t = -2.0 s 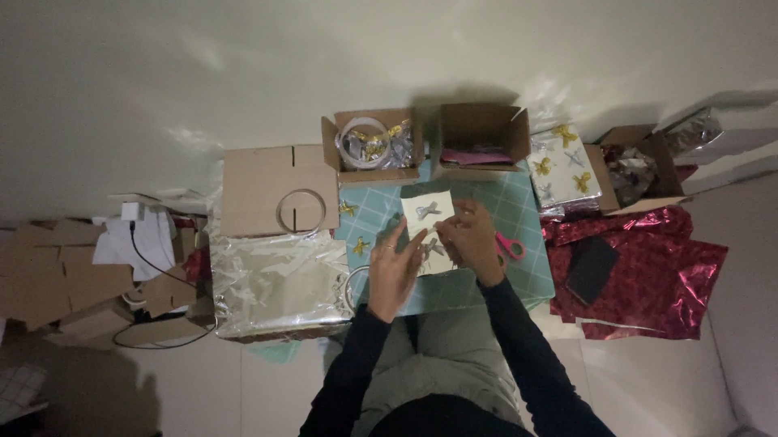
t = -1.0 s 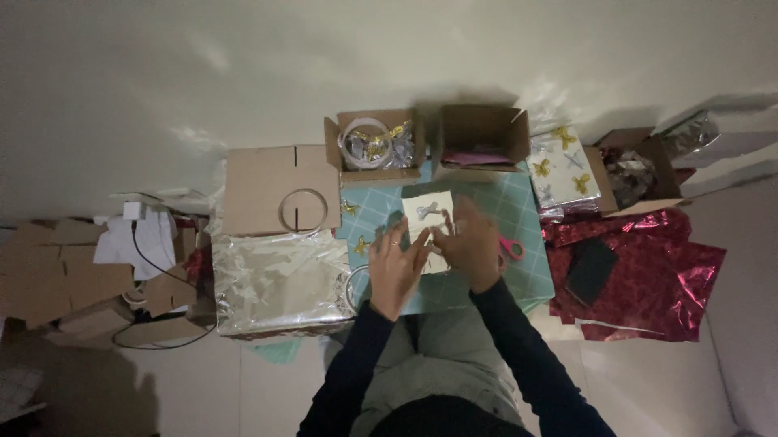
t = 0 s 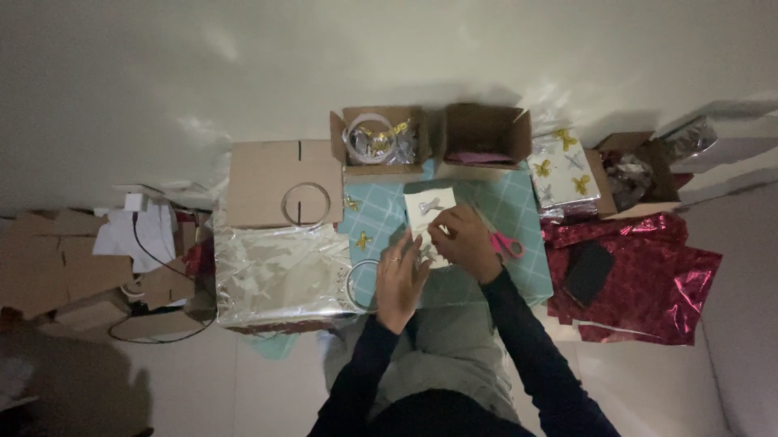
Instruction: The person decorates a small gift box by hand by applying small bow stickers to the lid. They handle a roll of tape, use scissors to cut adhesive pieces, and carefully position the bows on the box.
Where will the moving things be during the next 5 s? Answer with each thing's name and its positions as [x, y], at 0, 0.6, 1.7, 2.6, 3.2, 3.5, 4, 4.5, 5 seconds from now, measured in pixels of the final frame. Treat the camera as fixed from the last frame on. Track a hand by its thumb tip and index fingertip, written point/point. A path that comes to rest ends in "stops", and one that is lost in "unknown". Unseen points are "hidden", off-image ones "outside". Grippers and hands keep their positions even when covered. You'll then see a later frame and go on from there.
silver bow: [425, 255] [425, 256] [422, 257] [423, 254] [424, 254] [422, 257] [423, 253] [373, 235] [378, 240]
white tape backing scrap: hidden hidden hidden hidden [433, 223] [490, 205] [467, 214] stops
left hand: [429, 260]/[421, 237] [430, 263]/[421, 237] [429, 261]/[419, 237] [430, 262]/[419, 238] [428, 261]/[419, 235] [430, 262]/[418, 239] [420, 261]/[415, 242] [372, 236]/[369, 229] [356, 240]/[350, 240]
right hand: [428, 228]/[434, 228] [431, 231]/[433, 225] [430, 228]/[431, 222] [428, 219]/[435, 228] [431, 223]/[435, 221] [505, 201]/[497, 206] [456, 243]/[453, 238] [444, 245]/[445, 239] [466, 239]/[466, 233]

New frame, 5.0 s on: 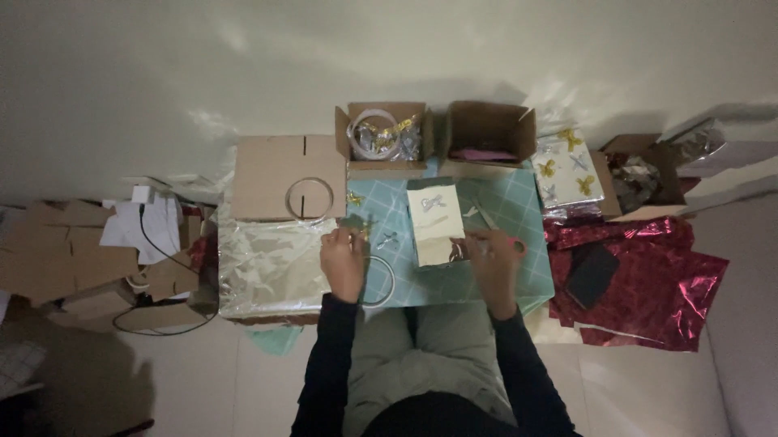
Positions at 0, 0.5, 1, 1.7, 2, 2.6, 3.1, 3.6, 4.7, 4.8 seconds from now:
gold bow: [363, 231] [434, 221] [438, 218] stops
left hand: [362, 238]/[355, 238] [433, 224]/[430, 223] [430, 221]/[433, 221] [434, 222]/[436, 226] [428, 226]/[433, 221] [440, 241]/[438, 222] [444, 245]/[437, 223] [445, 243]/[440, 222] [427, 232]/[432, 214] [432, 229]/[438, 212]
right hand: [471, 238]/[472, 233] [444, 217]/[447, 215] [444, 207]/[445, 209] [448, 218]/[451, 201] [445, 224]/[441, 209] [451, 227]/[442, 215] [445, 211]/[449, 207] [442, 218]/[450, 218] [443, 222]/[446, 210] [448, 217]/[450, 208]

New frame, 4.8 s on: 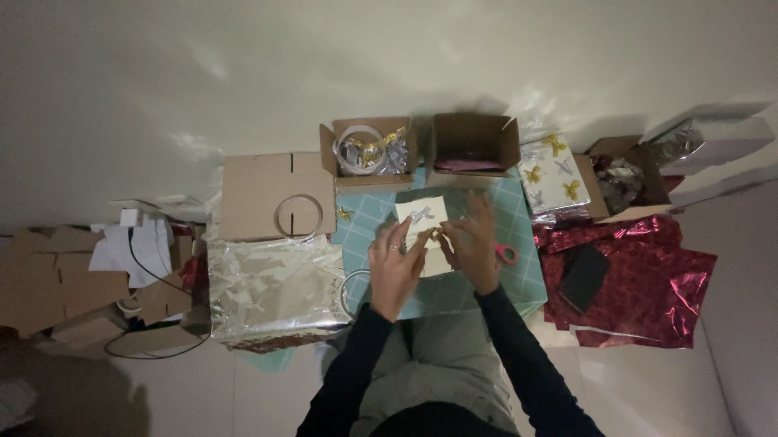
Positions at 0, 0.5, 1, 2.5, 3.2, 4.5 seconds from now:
gold bow: [432, 234] [432, 236] hidden [419, 251] stops
white tape roll: [361, 294] [361, 294] [361, 294] [361, 294] [361, 297] [369, 340]
left hand: [422, 249]/[427, 232] [435, 254]/[433, 235] [435, 254]/[428, 234] [378, 249]/[368, 251] [332, 253]/[328, 250] [341, 312]/[327, 305]
right hand: [438, 235]/[439, 226] [442, 234]/[437, 229] [426, 229]/[444, 205] [431, 240]/[426, 238] [493, 294]/[502, 274] [444, 293]/[426, 268]

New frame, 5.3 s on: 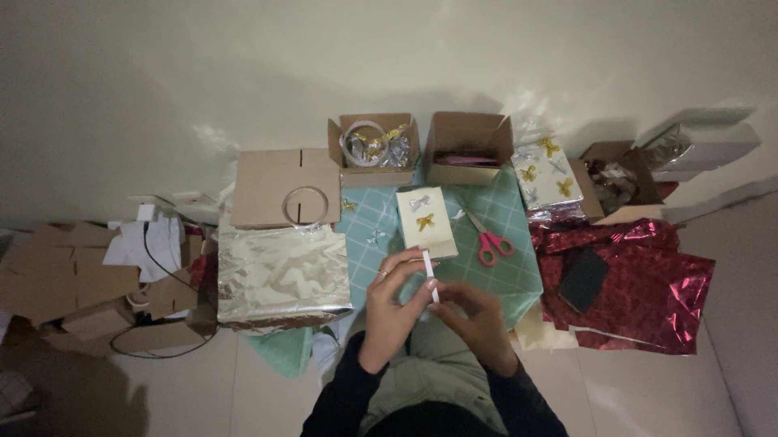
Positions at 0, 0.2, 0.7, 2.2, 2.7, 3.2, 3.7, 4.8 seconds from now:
white tape roll: [430, 276] [432, 269] [419, 292] [425, 289] [407, 270] [400, 277] [401, 297] [387, 324]
left hand: [432, 280]/[433, 266] [440, 284]/[436, 262] [418, 301]/[417, 287] [428, 290]/[430, 290] [418, 265]/[428, 255] [424, 268]/[427, 264] [423, 291]/[423, 291] [392, 310]/[398, 304]
right hand: [431, 310]/[430, 291] [432, 301]/[433, 292] [422, 315]/[423, 316] [438, 279]/[437, 280] [446, 250]/[445, 231] [429, 267]/[433, 253] [425, 300]/[430, 286] [433, 310]/[430, 282]

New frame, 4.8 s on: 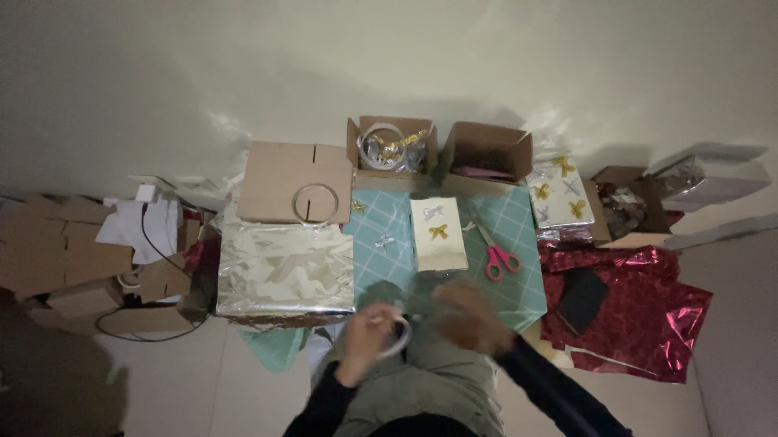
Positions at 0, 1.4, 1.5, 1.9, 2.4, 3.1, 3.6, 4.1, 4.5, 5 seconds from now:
white tape roll: [388, 335] [342, 252] stops
small piece of white tape: hidden hidden [434, 288] [434, 294] [439, 286] [437, 252] [432, 250] [434, 248] hidden hidden
left hand: [391, 319]/[397, 313] [405, 285]/[408, 278] [425, 307]/[431, 284] [434, 299]/[432, 297] [431, 295]/[431, 294] [423, 271]/[418, 248] [426, 270]/[425, 254] [425, 268]/[435, 251] stops
right hand: [434, 323]/[434, 295] [462, 281]/[463, 277] [448, 285]/[449, 282] [448, 284]/[447, 286] [474, 272]/[467, 267] [444, 243]/[446, 248] [441, 243]/[445, 250] [443, 241]/[450, 246] [444, 245]/[463, 247] [438, 247]/[452, 235]

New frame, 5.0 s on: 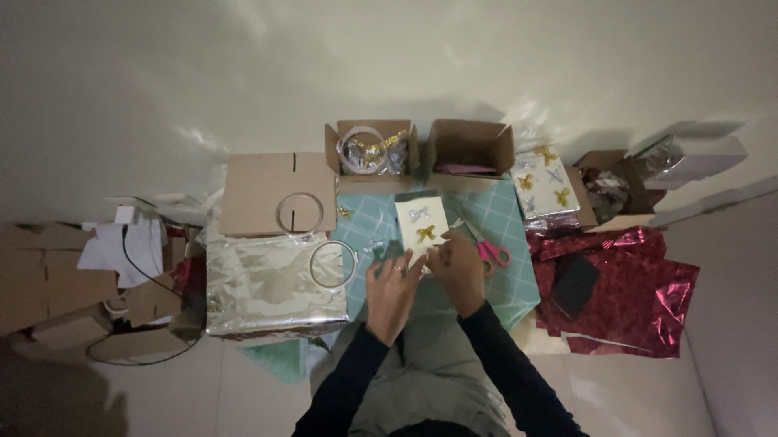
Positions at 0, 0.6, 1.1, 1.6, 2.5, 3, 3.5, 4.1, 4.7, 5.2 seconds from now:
right hand: [428, 251]/[441, 238] [436, 248]/[442, 233] [438, 241]/[440, 231] [427, 250]/[432, 239] [420, 256]/[427, 260] [423, 260]/[428, 258] [424, 258]/[427, 255] [427, 258]/[429, 255] [429, 255]/[434, 236] [430, 260]/[436, 250]

